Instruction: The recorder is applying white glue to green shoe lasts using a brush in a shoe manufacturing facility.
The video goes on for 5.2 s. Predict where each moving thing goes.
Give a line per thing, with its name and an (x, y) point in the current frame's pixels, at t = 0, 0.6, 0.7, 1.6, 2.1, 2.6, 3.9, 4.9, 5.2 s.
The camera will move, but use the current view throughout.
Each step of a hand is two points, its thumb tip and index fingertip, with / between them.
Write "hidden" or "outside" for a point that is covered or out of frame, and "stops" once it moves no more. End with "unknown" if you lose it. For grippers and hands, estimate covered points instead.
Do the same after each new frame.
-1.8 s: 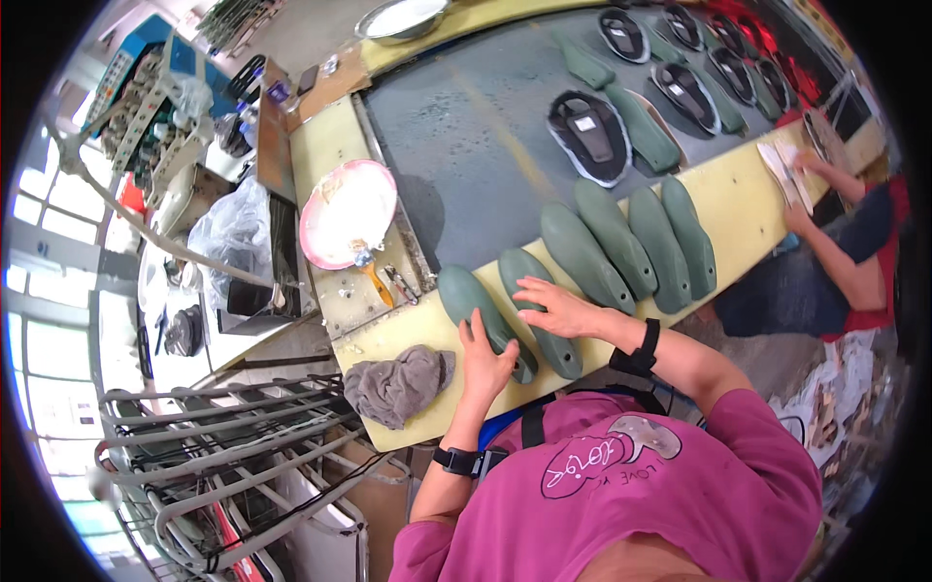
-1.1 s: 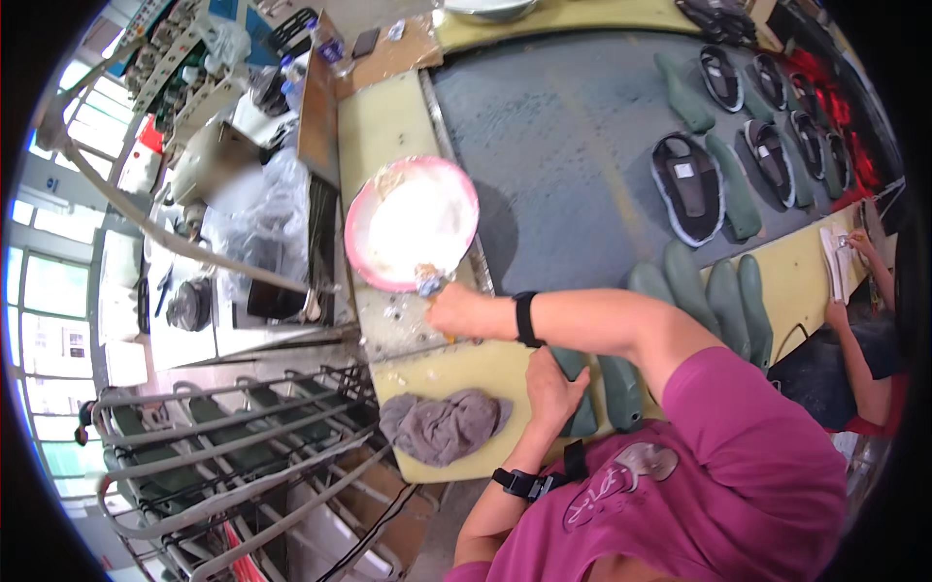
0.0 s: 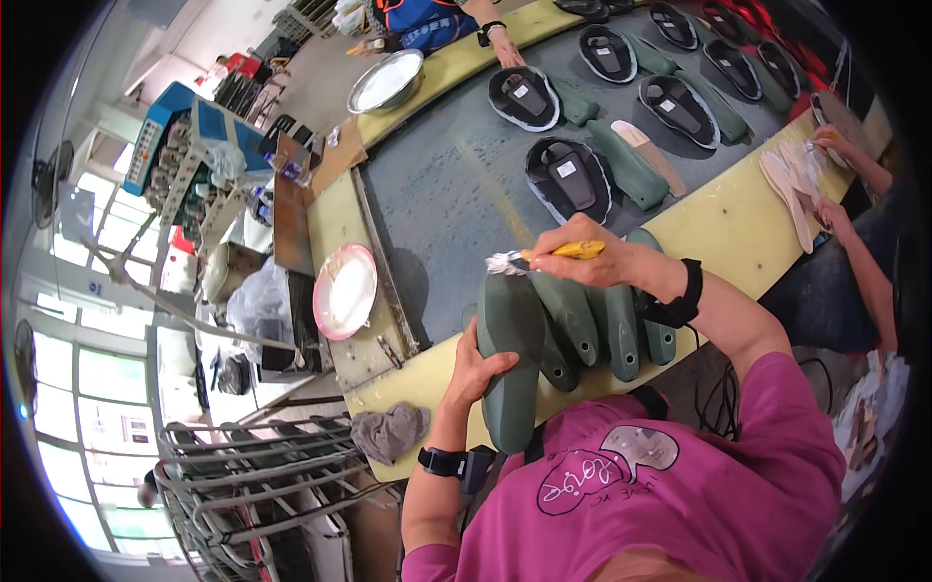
yellow-handled glue brush: (548, 255) (624, 272) (638, 268) (640, 280) (633, 283) (621, 289) (606, 263) (617, 271) (611, 278)
green shoe last: (510, 356) (485, 257) (472, 230) (478, 159) (481, 138) stops
green shoe last: (553, 359) (553, 359) (553, 359) (553, 359) (553, 359) (477, 358) (503, 252) (562, 194) (562, 194)
green shoe last: (568, 313) (568, 313) (568, 313) (568, 313) (568, 313) (568, 313) (568, 313) (523, 331) (519, 338)
left hand: (514, 356)/(503, 314) (481, 265)/(476, 248) (472, 236)/(466, 225) (526, 220)/(508, 185) (506, 247)/(498, 234) (495, 386)/(466, 359) (503, 249)/(511, 245) (524, 328)/(500, 307) (530, 351)/(500, 324)
right hand: (542, 270)/(541, 269) (619, 310)/(622, 289) (631, 305)/(633, 286) (648, 314)/(638, 297) (639, 311)/(632, 298) (630, 312)/(622, 302) (605, 291)/(606, 280) (623, 298)/(612, 281) (621, 295)/(610, 285)

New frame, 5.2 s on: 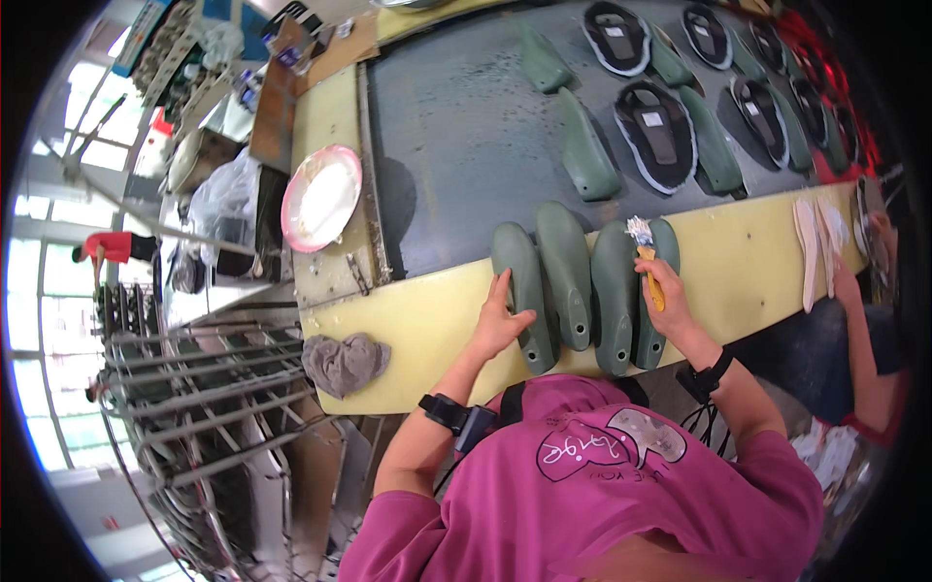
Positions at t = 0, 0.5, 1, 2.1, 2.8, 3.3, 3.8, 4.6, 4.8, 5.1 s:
yellow-handled glue brush: (648, 262) (632, 275) (546, 239) (646, 268) (640, 283) (626, 270) (628, 279) (588, 277) (610, 267) (612, 286)
green shoe last: (523, 295) (498, 303) (481, 332) (441, 196) (450, 101) stops
green shoe last: (565, 272) (565, 272) (565, 272) (565, 272) (565, 272) (563, 273) (536, 284) (483, 308) (476, 267) (477, 198)
left hand: (530, 312)/(501, 271) (507, 288)/(490, 267) (493, 327)/(498, 280) (469, 245)/(452, 212) (471, 126)/(456, 110) (556, 303)/(548, 257) (539, 283)/(524, 252) (480, 312)/(493, 279) (476, 262)/(478, 245) (480, 188)/(475, 174)
right hand: (647, 281)/(641, 267) (633, 281)/(630, 272) (551, 229)/(546, 241) (640, 295)/(638, 279) (631, 312)/(633, 296) (617, 295)/(619, 283) (620, 297)/(622, 288) (584, 278)/(580, 276) (606, 289)/(608, 277) (605, 311)/(605, 299)

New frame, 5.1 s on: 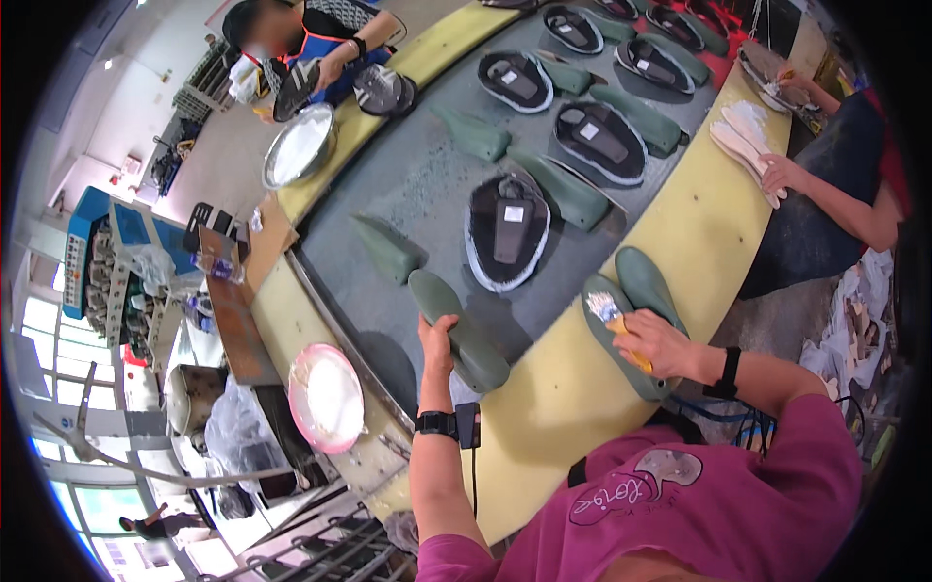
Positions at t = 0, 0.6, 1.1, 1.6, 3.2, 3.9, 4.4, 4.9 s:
yellow-handled glue brush: (619, 329) (610, 336) (568, 390) (363, 480) hidden hidden hidden hidden
green shoe last: (457, 330) (600, 246) stops
left hand: (453, 316)/(441, 305) (484, 394)/(461, 381) (451, 515)/(426, 521) (444, 494)/(416, 504) (681, 553)/(681, 552) (708, 526)/(709, 519) (718, 559)/(719, 549) outside
right hand: (626, 352)/(621, 344) (622, 352)/(613, 343) (590, 378)/(577, 382) (399, 431)/(378, 438) outside outside outside outside

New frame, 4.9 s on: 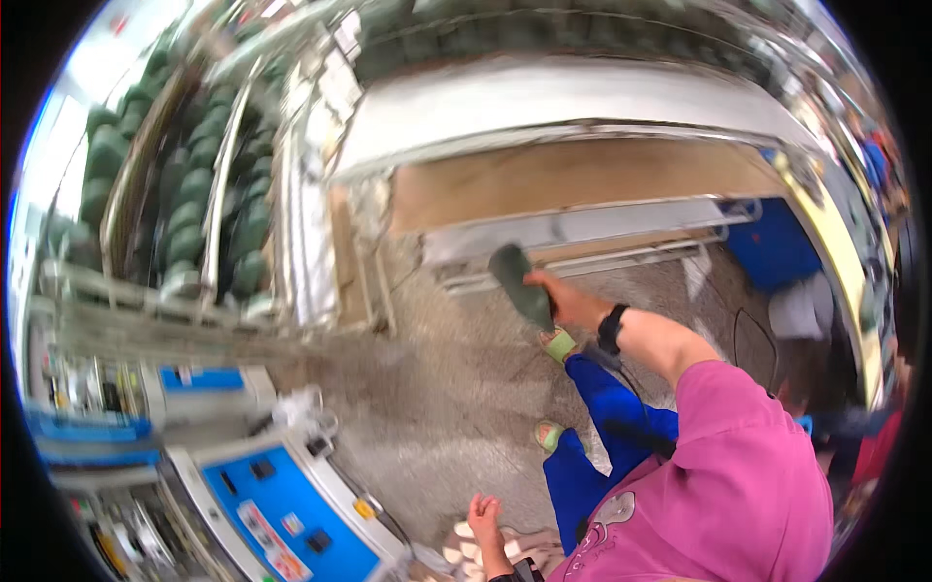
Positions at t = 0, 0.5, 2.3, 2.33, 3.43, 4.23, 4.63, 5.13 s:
green shoe last: (523, 287) (695, 394) (850, 274) (850, 276) (864, 273) stops
metal shelf cart with red panel: (561, 138) (561, 138) (561, 138) (561, 138) (603, 55) (641, 75) (663, 107) (712, 184)
left hand: (495, 501)/(480, 493) (656, 376)/(653, 367) (814, 202)/(811, 197) (817, 198)/(814, 192) (705, 155)/(660, 163) (705, 145)/(686, 140) (670, 179)/(648, 172) (707, 442)/(668, 432)
right hand: (526, 276)/(516, 287) (677, 407)/(659, 360) (848, 279)/(851, 276) (849, 285)/(853, 280) (813, 126)/(812, 109) (829, 123)/(825, 122) (842, 171)/(840, 167) (868, 304)/(880, 280)

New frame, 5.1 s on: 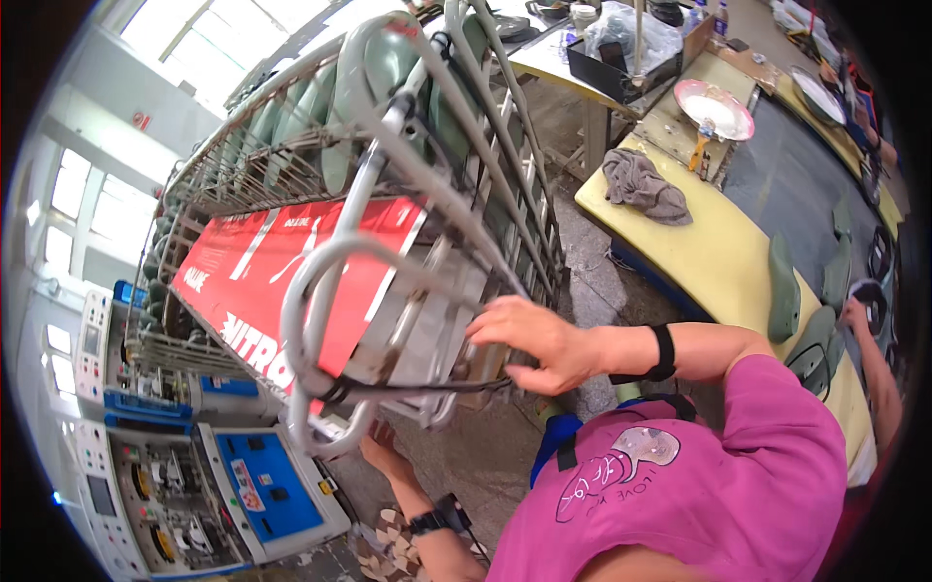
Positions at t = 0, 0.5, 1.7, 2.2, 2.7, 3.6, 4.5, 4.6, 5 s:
yellow-handled glue brush: (700, 147) (700, 147) (700, 147) (700, 147) (700, 147) (700, 147) (711, 129) (737, 144) (800, 177)
green shoe last: hidden (342, 174) (322, 271) (433, 94) (712, 202) (687, 192) (685, 177) (685, 178) (749, 178)
metal shelf cart with red panel: (357, 269) (347, 327) (706, 87) stops
left hand: (356, 433)/(354, 422) (358, 503)/(354, 496) (374, 440)/(353, 441) (477, 422)/(461, 411) (640, 279)/(620, 241) (675, 203)/(667, 190) (684, 204)/(674, 182) (683, 198)/(674, 181) (729, 197)/(726, 188)
right hand: (515, 363)/(478, 334) (558, 252)/(541, 216) (313, 248)/(329, 238) outside/(510, 15) (721, 183)/(723, 187) (739, 220)/(745, 206) (703, 142)/(706, 136) (732, 157)/(733, 149) (794, 184)/(791, 180)

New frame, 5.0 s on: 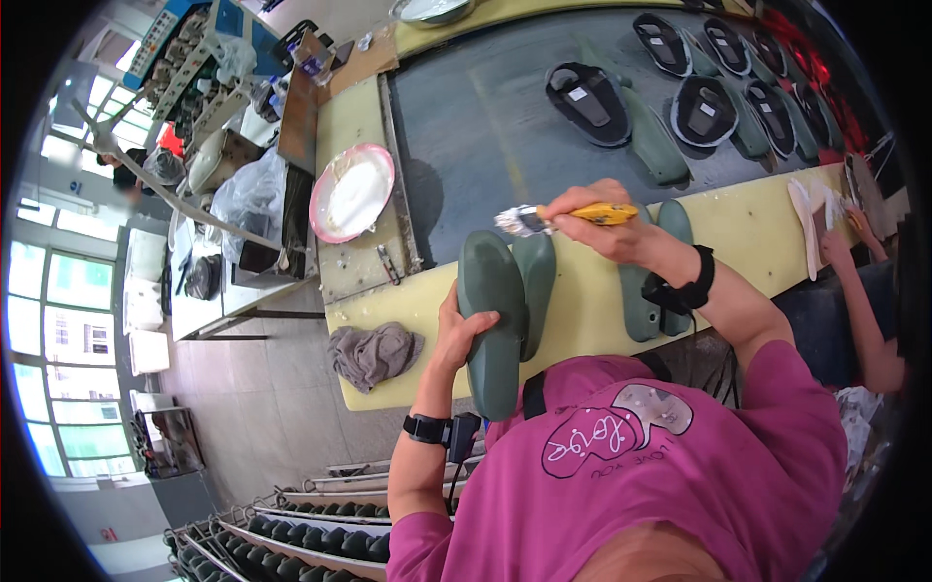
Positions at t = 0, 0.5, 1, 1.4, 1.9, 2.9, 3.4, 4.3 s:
yellow-handled glue brush: (565, 217) (614, 225) (632, 255) (635, 252) (632, 259) (609, 234) (637, 232) (687, 246)
green shoe last: (534, 291) (534, 291) (534, 291) (534, 291) (534, 291) (509, 288) (535, 269) (555, 164)
green shoe last: (492, 323) (524, 281) (501, 175) (520, 154) (508, 82) stops
left hand: (494, 313)/(484, 275) (514, 282)/(510, 245) (502, 162)/(490, 154) (537, 221)/(522, 173) (538, 154)/(525, 131) (514, 290)/(507, 263) (536, 286)/(542, 256) (557, 184)/(538, 166)
right hand: (562, 220)/(553, 214) (604, 237)/(600, 234) (631, 295)/(628, 276) (636, 301)/(630, 275) (634, 304)/(629, 283) (599, 246)/(600, 240) (632, 238)/(632, 239) (668, 277)/(676, 261)

